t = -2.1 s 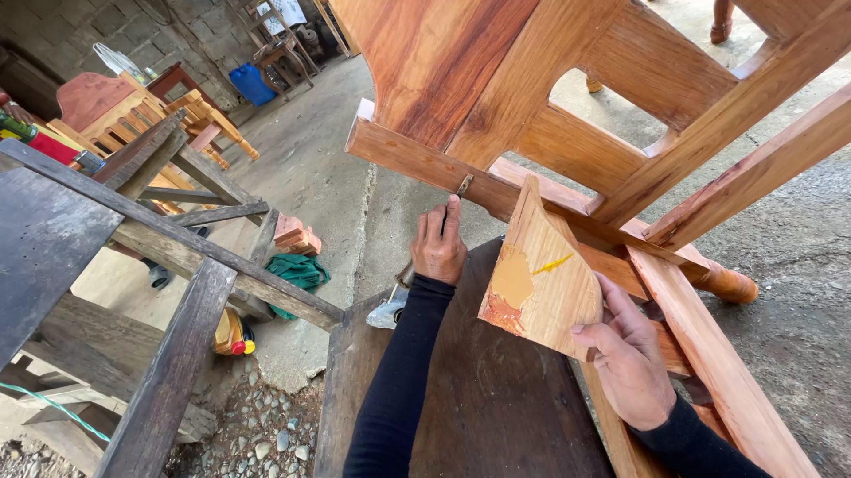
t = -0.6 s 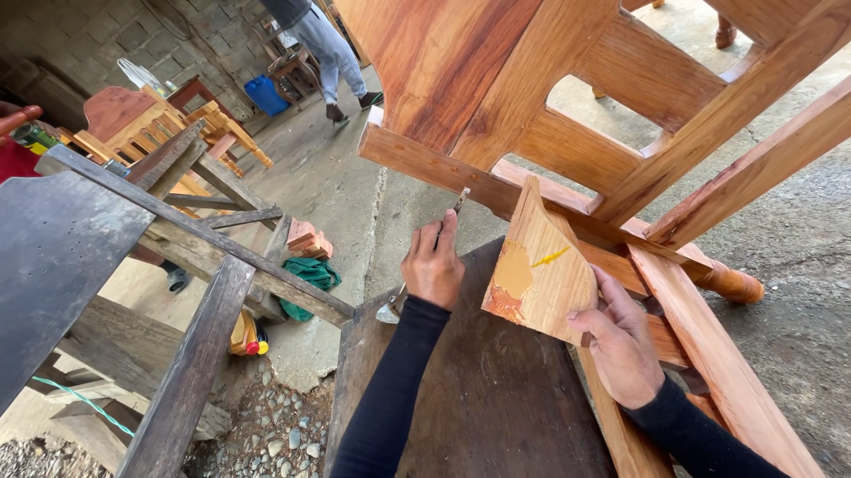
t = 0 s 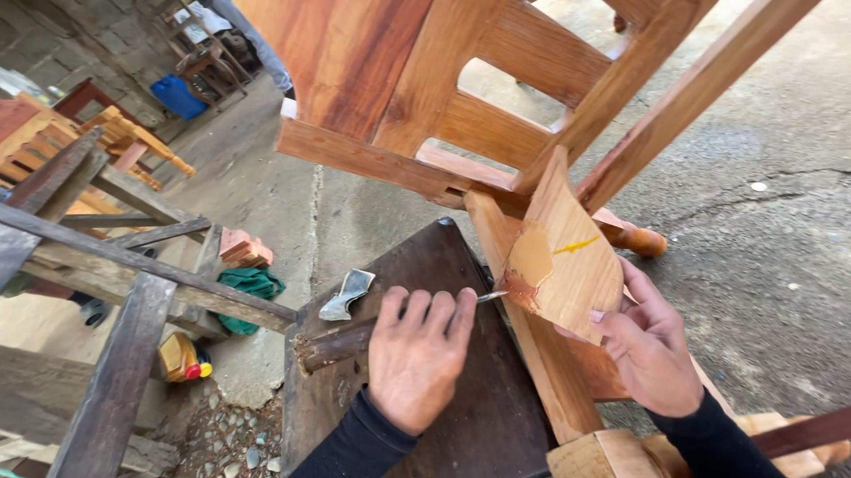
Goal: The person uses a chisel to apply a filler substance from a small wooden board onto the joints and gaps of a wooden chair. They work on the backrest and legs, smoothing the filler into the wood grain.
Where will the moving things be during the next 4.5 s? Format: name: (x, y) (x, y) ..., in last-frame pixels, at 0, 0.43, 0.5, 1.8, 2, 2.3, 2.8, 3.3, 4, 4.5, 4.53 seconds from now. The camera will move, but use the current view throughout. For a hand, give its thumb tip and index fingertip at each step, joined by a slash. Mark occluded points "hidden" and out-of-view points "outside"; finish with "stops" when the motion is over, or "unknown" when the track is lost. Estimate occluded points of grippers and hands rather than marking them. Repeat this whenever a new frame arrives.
wooden-handled chisel: (396, 328) (448, 303) (449, 303) (469, 335) (450, 314) (461, 315) (424, 249) (430, 199) (496, 32) outside outside
small curved wooden board with filler: (561, 259) (628, 273) (626, 275) (621, 280) (619, 280) (614, 279) (617, 253) (616, 206) outside outside outside
left hand: (449, 338)/(465, 289) (518, 320)/(507, 314) (522, 318)/(512, 314) (542, 357)/(528, 345) (526, 325)/(515, 323) (534, 337)/(521, 331) (474, 236)/(486, 227) (433, 164)/(449, 168) (495, 1)/outside outside outside
right hand: (598, 318)/(600, 253) (634, 349)/(671, 282) (632, 352)/(672, 284) (608, 355)/(659, 295) (608, 356)/(658, 293) (604, 356)/(653, 293) (626, 326)/(664, 269) (640, 267)/(664, 226) outside outside outside

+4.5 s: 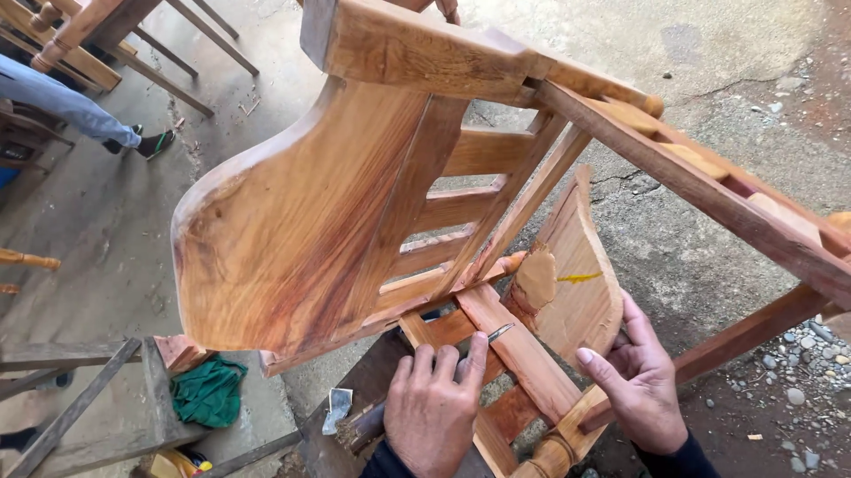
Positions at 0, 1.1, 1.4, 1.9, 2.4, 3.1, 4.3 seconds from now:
wooden-handled chisel: (425, 381) (551, 428) (472, 374) (435, 312) (394, 262) (376, 185) (380, 182)
small curved wooden board with filler: (566, 280) (605, 266) (592, 280) (624, 237) (560, 195) (567, 214) (573, 228)
left hand: (470, 372)/(478, 334) (593, 393)/(582, 348) (485, 347)/(471, 308) (420, 277)/(416, 244) (401, 250)/(384, 211) (384, 178)/(370, 136) (390, 172)/(375, 138)
right hand: (585, 353)/(614, 287) (651, 337)/(652, 261) (654, 347)/(639, 269) (723, 281)/(685, 226) (641, 205)/(608, 171) (646, 223)/(599, 192) (654, 243)/(612, 204)

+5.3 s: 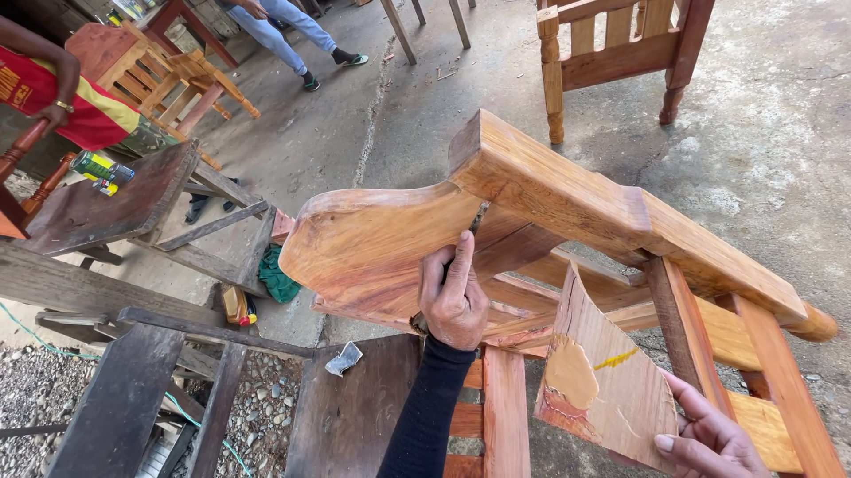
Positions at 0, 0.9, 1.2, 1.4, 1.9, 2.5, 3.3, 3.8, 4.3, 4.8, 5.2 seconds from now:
wooden-handled chisel: (453, 264) (460, 297) (465, 338) (453, 351) (473, 354) (458, 449) (470, 443) (486, 448) (475, 385) (471, 325) (474, 298)
left hand: (462, 261)/(466, 231) (477, 295)/(476, 251) (477, 348)/(493, 293) (474, 360)/(483, 301) (491, 356)/(498, 308) (521, 445)/(525, 411) (544, 459)/(527, 440) outside/(542, 468) (503, 371)/(514, 342) (486, 318)/(488, 290) (490, 293)/(498, 262)
right hand: (664, 442)/(651, 378) (661, 450)/(651, 383) (658, 449)/(650, 382) (661, 448)/(653, 381) (658, 449)/(646, 381) (658, 452)/(651, 384) (648, 464)/(649, 392) (641, 463)/(645, 391) (636, 455)/(652, 398) (636, 454)/(645, 394) (635, 454)/(639, 391)

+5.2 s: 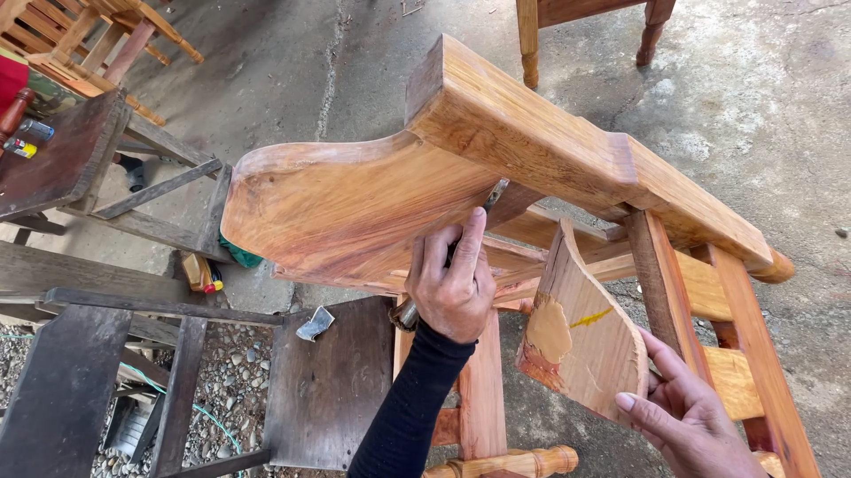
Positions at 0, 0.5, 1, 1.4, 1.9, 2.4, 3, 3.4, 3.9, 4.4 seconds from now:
wooden-handled chisel: (453, 250) (459, 242) (459, 241) (460, 235) (457, 249) (471, 240) (470, 234) (469, 231) (468, 228) (469, 239)
left hand: (471, 243)/(479, 207) (475, 233)/(482, 200) (476, 231)/(480, 200) (468, 230)/(482, 200) (469, 239)/(477, 211) (483, 236)/(499, 206) (480, 226)/(497, 205) (479, 226)/(495, 202) (475, 223)/(493, 198) (491, 229)/(498, 206)
right hand: (626, 399)/(629, 336) (627, 406)/(628, 341) (629, 412)/(627, 344) (630, 417)/(632, 348) (625, 410)/(627, 344) (625, 405)/(628, 339) (624, 408)/(625, 338) (626, 410)/(624, 339) (626, 411)/(625, 340) (620, 404)/(624, 336)

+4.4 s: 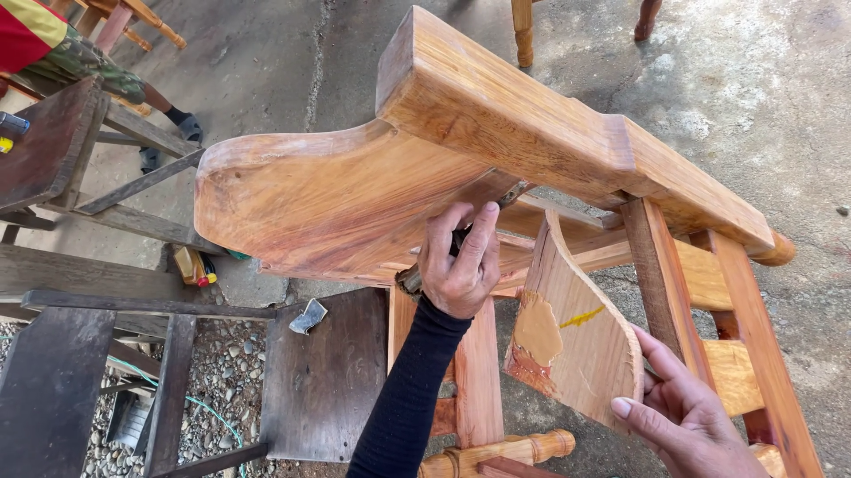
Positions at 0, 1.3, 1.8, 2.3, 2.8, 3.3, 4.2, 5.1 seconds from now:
wooden-handled chisel: (460, 238) (480, 243) (486, 241) (488, 251) (472, 253) (462, 245) (471, 239) (454, 236)
left hand: (484, 226)/(490, 202) (504, 227)/(510, 203) (513, 230)/(512, 206) (512, 228)/(510, 207) (491, 240)/(501, 213) (491, 229)/(508, 210) (491, 229)/(509, 205) (473, 230)/(497, 202)
right hand: (621, 408)/(625, 335) (619, 418)/(621, 342) (619, 419)/(621, 344) (618, 419)/(621, 343) (618, 416)/(620, 343) (614, 419)/(618, 345) stops

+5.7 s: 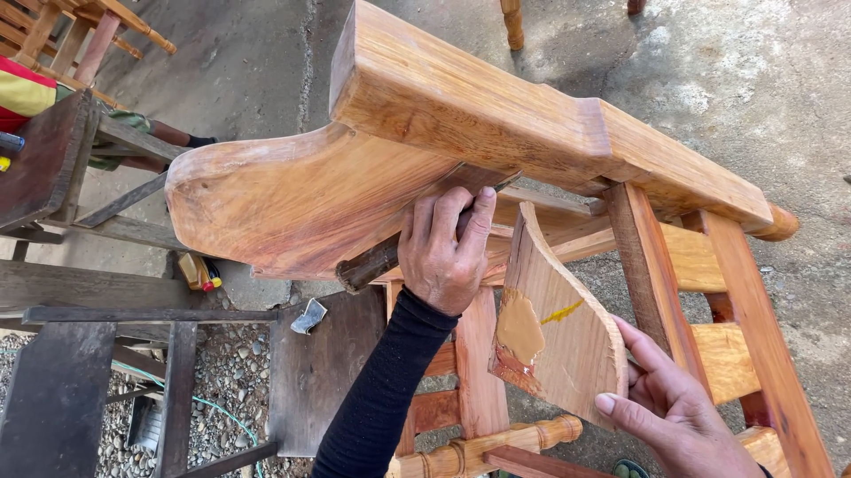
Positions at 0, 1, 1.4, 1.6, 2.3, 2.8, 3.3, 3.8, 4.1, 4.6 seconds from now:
wooden-handled chisel: (425, 235) (403, 238) (408, 240) (398, 231) (401, 331) (400, 414) (407, 417) (428, 427) (411, 456) (363, 463)
small curved wooden board with filler: (556, 320) (546, 320) (546, 320) (545, 319) (551, 327) (552, 323) (544, 327) (545, 330) (541, 332) (539, 349)
left hand: (472, 214)/(488, 189) (460, 213)/(467, 186) (472, 214)/(476, 188) (471, 205)/(474, 182) (455, 317)/(469, 269) (489, 407)/(479, 388) (484, 422)/(476, 394) (545, 444)/(495, 415) (485, 450)/(497, 410) (324, 412)/(342, 393)
right hand: (604, 401)/(607, 327) (593, 401)/(598, 329) (593, 400)/(597, 327) (594, 399)/(599, 328) (598, 407)/(598, 329) (595, 405)/(596, 323) (585, 410)/(586, 328) (583, 409)/(587, 329) (576, 408)/(579, 329) (610, 421)/(591, 337)

